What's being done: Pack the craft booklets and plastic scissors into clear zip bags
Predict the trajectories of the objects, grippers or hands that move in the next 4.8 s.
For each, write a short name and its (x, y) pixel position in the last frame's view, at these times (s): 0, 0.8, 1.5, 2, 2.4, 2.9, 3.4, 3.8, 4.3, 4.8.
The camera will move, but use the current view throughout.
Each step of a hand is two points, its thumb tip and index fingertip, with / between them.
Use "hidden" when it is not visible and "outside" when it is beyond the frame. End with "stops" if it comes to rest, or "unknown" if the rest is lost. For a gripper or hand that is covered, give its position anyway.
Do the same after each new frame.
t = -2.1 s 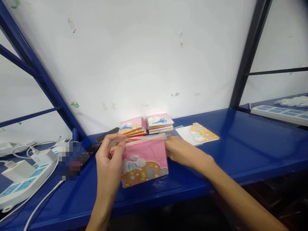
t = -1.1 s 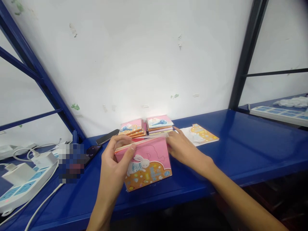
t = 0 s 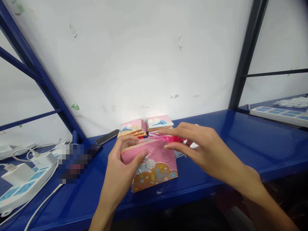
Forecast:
pink plastic scissors: (167, 137) (164, 136) (163, 138) (162, 138) (158, 147) (160, 149) (159, 149) (159, 147) (159, 150) (157, 156)
left hand: (147, 149)/(137, 141) (150, 152)/(140, 141) (146, 146)/(142, 142) (146, 144)/(143, 142) stops
right hand: (169, 144)/(158, 132) (176, 135)/(162, 134) (171, 137)/(162, 138) (171, 138)/(161, 138) (169, 146)/(158, 143) (162, 150)/(153, 140) (161, 148)/(152, 139) (160, 145)/(153, 133) (164, 139)/(154, 136) (160, 148)/(149, 145)

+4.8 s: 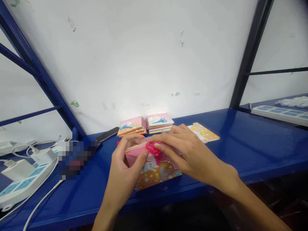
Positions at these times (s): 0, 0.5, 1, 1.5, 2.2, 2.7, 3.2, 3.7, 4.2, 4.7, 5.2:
pink craft booklet in clear bag: (156, 164) (155, 163) (156, 163) (157, 162) (157, 164) (159, 166) (159, 166) (159, 167) (155, 169) (139, 133) (130, 122)
pink plastic scissors: (156, 153) (160, 170) (161, 165) (161, 166) (162, 169) (162, 171) (163, 171) (162, 171) (160, 175) (142, 135) (131, 122)
left hand: (149, 147)/(144, 139) (148, 152)/(141, 135) (144, 146)/(141, 142) (142, 153)/(136, 154) (142, 150)/(134, 153) (147, 148)/(147, 149) (145, 151)/(146, 150) (136, 153)/(146, 148) (130, 153)/(139, 144) (96, 140)/(95, 128) (112, 151)/(112, 143)
right hand: (159, 146)/(149, 142) (167, 149)/(159, 126) (168, 137)/(164, 135) (173, 143)/(178, 142) (170, 143)/(162, 131) (163, 146)/(159, 144) (171, 147)/(160, 143) (176, 145)/(158, 140) (168, 154)/(171, 152) (144, 119)/(151, 125) (146, 113)/(147, 115)

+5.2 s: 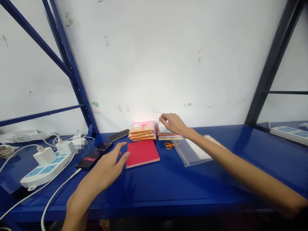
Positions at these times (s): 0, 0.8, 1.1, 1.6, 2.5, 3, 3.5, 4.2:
red craft booklet: (142, 153) (142, 153) (149, 152) (150, 153) (152, 151) (159, 150) (163, 149) (163, 150)
left hand: (128, 150)/(126, 143) (128, 144)/(129, 139) (128, 144)/(127, 138) (127, 145)/(128, 145) (140, 152)/(132, 137) (147, 149)/(143, 138) (152, 150)/(150, 143) (154, 153)/(150, 144)
right hand: (160, 119)/(160, 122) (156, 152)/(164, 155) (156, 152)/(164, 156) (157, 153)/(164, 156) (157, 151)/(162, 148) (157, 146)/(155, 138) (162, 154)/(153, 142) (188, 135)/(198, 138)

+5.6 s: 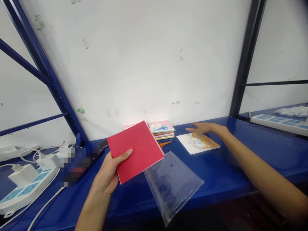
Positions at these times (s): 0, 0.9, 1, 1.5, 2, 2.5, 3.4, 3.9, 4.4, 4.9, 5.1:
red craft booklet: (136, 151) (142, 151) (143, 152) (146, 154) (120, 147) (121, 151) (122, 154) (123, 148) (131, 160) (121, 162) (122, 159)
orange and white rabbit cover card: (198, 142) (197, 139) (196, 138) (177, 143) (140, 145) (131, 147) (132, 151) (135, 147) (140, 163) (129, 164) (131, 161)
clear plastic zip bag: (172, 184) (172, 184) (172, 184) (172, 184) (172, 184) (172, 184) (172, 184) (168, 188) (164, 179) (163, 173) (162, 170)
left hand: (134, 149)/(131, 141) (140, 151)/(138, 145) (140, 151)/(138, 145) (143, 151)/(141, 145) (124, 146)/(118, 141) (119, 144)/(101, 138) (126, 154)/(120, 148) (123, 147)/(120, 143) (135, 159)/(129, 153) (125, 160)/(118, 156) (125, 155)/(119, 152)
right hand: (186, 128)/(192, 127) (191, 117)/(192, 125) (190, 113)/(192, 121) (170, 105)/(174, 117) (144, 113)/(141, 109) (130, 147)/(130, 142) (132, 158)/(131, 155) (143, 180)/(136, 164) (146, 160)/(147, 158) (145, 150)/(152, 155) (146, 147)/(153, 154)

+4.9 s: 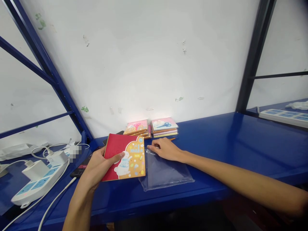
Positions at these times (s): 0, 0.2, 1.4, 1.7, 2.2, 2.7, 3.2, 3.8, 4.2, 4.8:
red craft booklet: (125, 158) (126, 156) (129, 158) (129, 158) (133, 156) (140, 163) (134, 138) (144, 151) (140, 154) (140, 154)
orange and white rabbit cover card: (133, 160) (134, 157) (137, 161) (137, 161) (140, 159) (148, 171) (140, 147) (146, 158) (142, 162) (142, 162)
clear plastic zip bag: (166, 169) (165, 166) (167, 161) (167, 161) (167, 160) (177, 173) (157, 158) (146, 154) (142, 156) (140, 157)
orange plastic scissors: (171, 139) (171, 139) (171, 139) (171, 139) (171, 139) (171, 139) (171, 139) (171, 139) (162, 139) (164, 133)
left hand: (128, 157)/(121, 152) (128, 151)/(122, 148) (132, 157)/(126, 151) (133, 158)/(126, 151) (135, 155)/(129, 149) (143, 160)/(139, 152) (102, 134)/(99, 130) (134, 141)/(127, 130) (132, 142)/(125, 134) (130, 142)/(127, 136)
right hand: (148, 146)/(155, 152) (149, 144)/(156, 150) (151, 136)/(160, 143) (151, 136)/(159, 143) (150, 134)/(158, 141) (157, 151)/(157, 154) (151, 133)/(154, 135) (149, 134)/(146, 127) (160, 143)/(159, 142) (162, 140)/(167, 136)

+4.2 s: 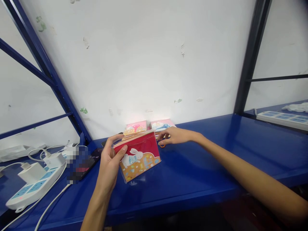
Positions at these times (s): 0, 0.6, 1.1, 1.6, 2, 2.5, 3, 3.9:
red craft booklet: (139, 156) (139, 156) (142, 156) (141, 157) (141, 157) (151, 170) (156, 180) (156, 181)
orange and white rabbit cover card: (141, 164) (141, 164) (143, 163) (142, 165) (142, 164) (152, 178) (157, 185) (157, 185)
clear plastic zip bag: (141, 158) (141, 159) (143, 158) (141, 160) (142, 158) (151, 171) (157, 181) (157, 182)
orange plastic scissors: (161, 141) (163, 135) (143, 127) (132, 143) (144, 162) (153, 177) (160, 182) (160, 182)
left hand: (131, 144)/(124, 136) (129, 144)/(126, 138) (134, 145)/(130, 138) (132, 145)/(130, 138) (133, 147)/(129, 138) (137, 152)/(133, 147) (141, 162)/(145, 161) (143, 165)/(150, 163)
right hand: (159, 145)/(158, 144) (161, 141)/(166, 138) (140, 130)/(143, 126) (137, 139)/(134, 135) (149, 131)/(147, 128) (152, 143)/(151, 140) (158, 154)/(157, 155) (154, 155)/(155, 160)

